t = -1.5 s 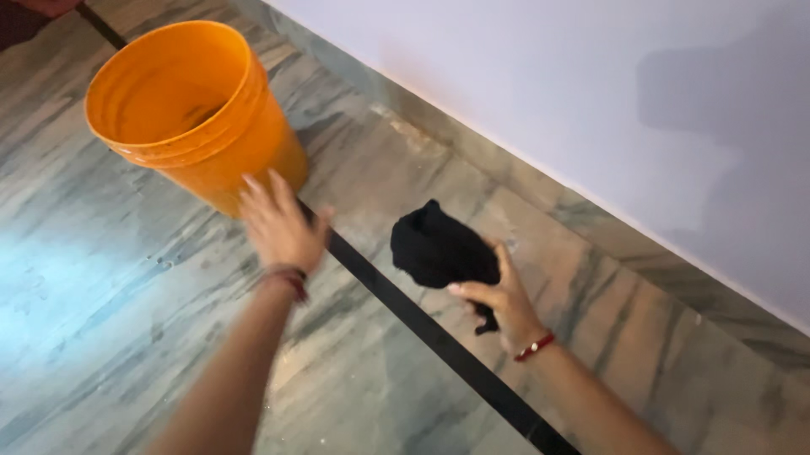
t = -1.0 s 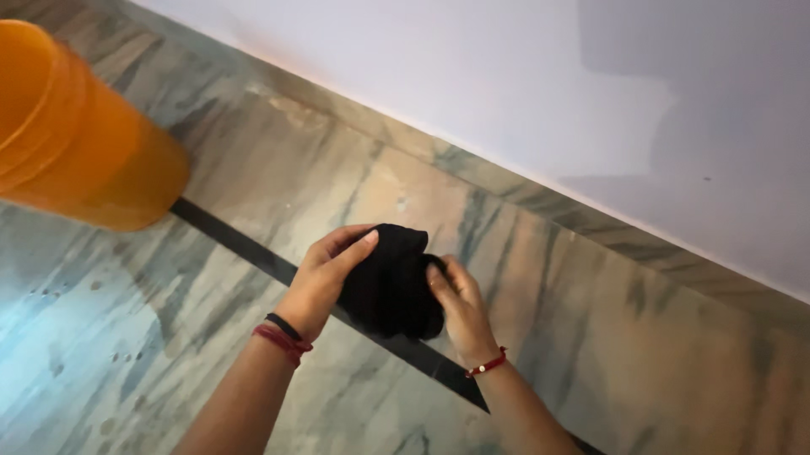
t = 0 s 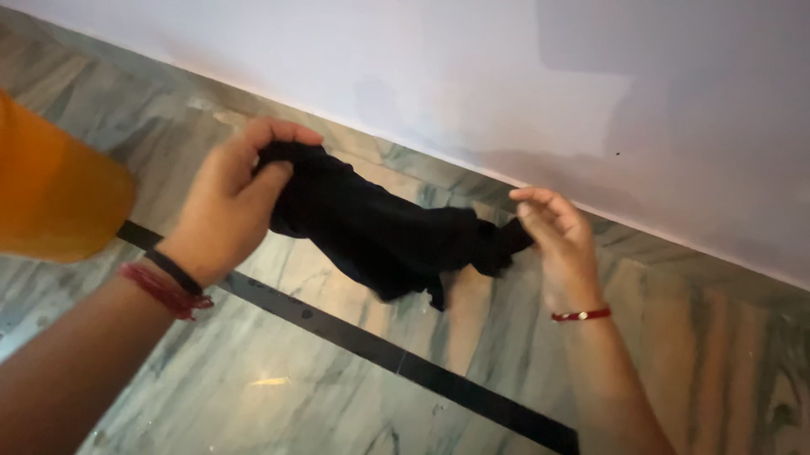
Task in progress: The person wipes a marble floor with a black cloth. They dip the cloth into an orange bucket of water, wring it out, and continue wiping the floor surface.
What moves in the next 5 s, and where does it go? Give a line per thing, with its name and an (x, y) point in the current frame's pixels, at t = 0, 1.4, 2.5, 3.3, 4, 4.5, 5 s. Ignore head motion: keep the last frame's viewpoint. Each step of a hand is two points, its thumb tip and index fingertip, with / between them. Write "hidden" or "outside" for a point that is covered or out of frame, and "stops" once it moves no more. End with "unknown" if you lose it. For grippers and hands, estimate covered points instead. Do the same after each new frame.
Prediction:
black cloth: (386, 234) (315, 307) (238, 310) (278, 307) (300, 282) (320, 214) (245, 154)
orange plastic bucket: (53, 183) (53, 183) (53, 183) (53, 183) (53, 183) (53, 183) outside
left hand: (286, 171)/(315, 146) (168, 403)/(181, 400) (191, 354)/(203, 337) (208, 314)/(188, 310) (252, 324)/(261, 301) (173, 255)/(152, 234) (153, 237)/(111, 228)
right hand: (527, 210)/(522, 199) (479, 358)/(482, 350) (326, 351)/(320, 334) (224, 232)/(173, 201) (328, 270)/(337, 224) (262, 188)/(277, 151) (191, 142)/(188, 112)

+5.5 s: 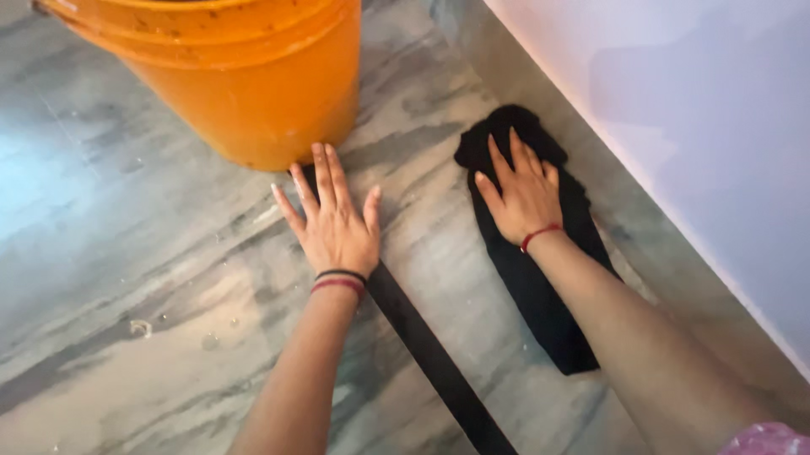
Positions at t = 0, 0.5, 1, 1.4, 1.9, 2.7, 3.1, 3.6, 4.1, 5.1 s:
black cloth: (538, 234) (535, 233) (526, 202) (467, 125) (417, 58) (264, 128) (419, 60) (332, 223) (446, 118) (414, 194)
orange plastic bucket: (234, 66) outside outside stops
left hand: (377, 189)/(326, 149) (311, 96)/(253, 59) (295, 87)/(239, 49) (301, 77)/(247, 38) (240, 130)/(192, 95) (217, 162)/(165, 128) (226, 166)/(181, 131) (219, 171)/(176, 135) (240, 178)/(201, 137) (322, 324)/(303, 281)
right hand: (480, 178)/(493, 138) (480, 172)/(492, 132) (479, 151)/(482, 114) (419, 79)/(426, 41) (362, 10)/outside (184, 154)/(152, 106) (385, 43)/(386, 7) (260, 240)/(257, 185) (417, 102)/(415, 61) (381, 181)/(376, 135)

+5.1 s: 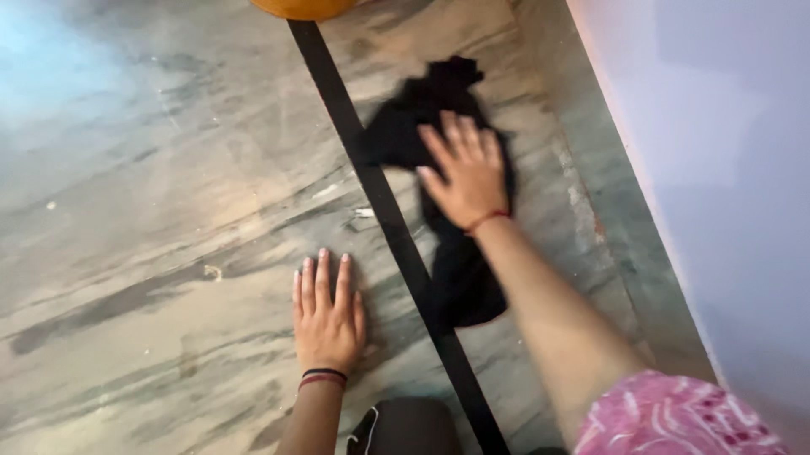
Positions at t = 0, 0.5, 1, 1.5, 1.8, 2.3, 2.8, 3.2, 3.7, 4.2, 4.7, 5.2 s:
black cloth: (449, 190) (524, 346) (403, 304) (400, 261) (473, 378) outside (462, 434) (517, 261) (616, 417) outside outside (473, 452)
left hand: (352, 293)/(342, 255) (352, 292)/(339, 253) (351, 292)/(339, 255) (351, 285)/(341, 251) (358, 295)/(344, 256) (443, 440)/(467, 402) (449, 428)/(472, 389) (479, 388)/(493, 347) (485, 415)/(509, 380) outside/(530, 433) outside outside
right hand: (422, 171)/(426, 126) (523, 314)/(562, 302) (359, 258)/(369, 217) (357, 245)/(371, 205) (445, 372)/(468, 337) outside (418, 409)/(433, 366) (511, 225)/(534, 192) (611, 392)/(630, 363) outside outside (446, 428)/(467, 392)

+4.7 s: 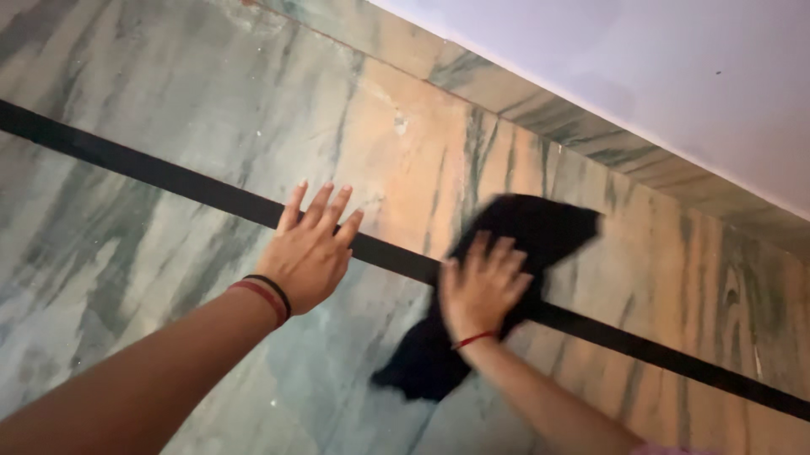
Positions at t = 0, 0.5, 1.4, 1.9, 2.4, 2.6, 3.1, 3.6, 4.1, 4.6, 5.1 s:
black cloth: (487, 291) (302, 246) (622, 336) (430, 281) (459, 326) (593, 337) outside outside (650, 385) outside (780, 340)
left hand: (346, 253)/(355, 210) (301, 236)/(298, 188) (565, 208)/(573, 171) (528, 187)/(536, 143) (509, 226)/(520, 186) (541, 278)/(553, 241) (571, 355)/(595, 330) (579, 396)/(599, 363) (669, 424)/(699, 391) (694, 422)/(714, 395) (677, 421)/(691, 394)
right hand: (451, 262)/(485, 233) (249, 243)/(230, 195) (589, 314)/(636, 302) (369, 246)/(378, 205) (454, 371)/(443, 315) (584, 355)/(590, 307) outside (492, 436)/(525, 389) (652, 359)/(673, 329) outside (752, 278)/(794, 272)

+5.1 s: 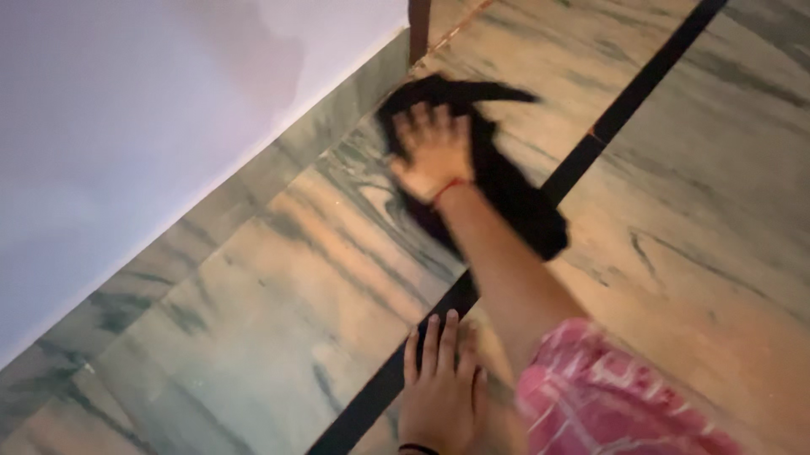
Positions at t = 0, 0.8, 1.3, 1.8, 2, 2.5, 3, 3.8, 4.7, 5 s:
black cloth: (468, 164) (566, 201) (742, 294) (519, 422) (596, 450) outside (578, 434) outside (724, 300) outside
left hand: (481, 373)/(465, 330) (477, 371)/(466, 322) (477, 371)/(471, 325) (499, 406)/(472, 356) (559, 409)/(539, 355) (576, 441)/(540, 396) (536, 345)/(483, 308) (710, 431)/(706, 380) (697, 277)/(661, 226) (726, 365)/(693, 308)
right hand: (386, 160)/(399, 110) (542, 205)/(544, 164) (680, 269)/(734, 236) outside/(467, 433) outside outside outside/(601, 435) outside (712, 301)/(749, 252) outside

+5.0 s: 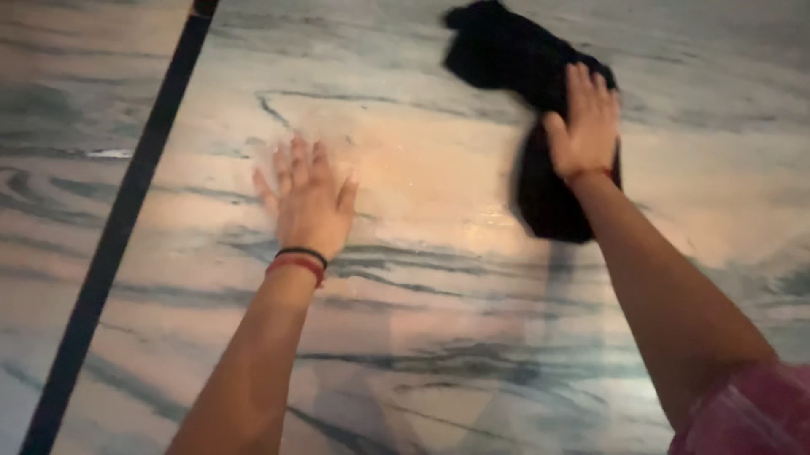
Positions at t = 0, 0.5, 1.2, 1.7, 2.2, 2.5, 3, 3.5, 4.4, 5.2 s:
black cloth: (551, 114) (410, 327) (533, 112) (492, 265) (349, 196) (579, 86) (594, 96) (381, 61) outside outside
left hand: (353, 178)/(317, 142) (351, 246)/(316, 213) (366, 214)/(334, 176) (388, 243)/(360, 208) (377, 190)/(346, 156) (457, 149)/(437, 106) (458, 156)/(440, 113) (454, 160)/(406, 132) (455, 143)/(419, 109) (454, 142)/(421, 110)
right hand: (542, 118)/(569, 67) (366, 413)/(339, 356) (500, 105)/(500, 51) (456, 319)/(430, 259) (325, 208)/(306, 179) (553, 82)/(558, 26) (544, 106)/(551, 44) (339, 97)/(295, 66) outside (473, 24)/outside

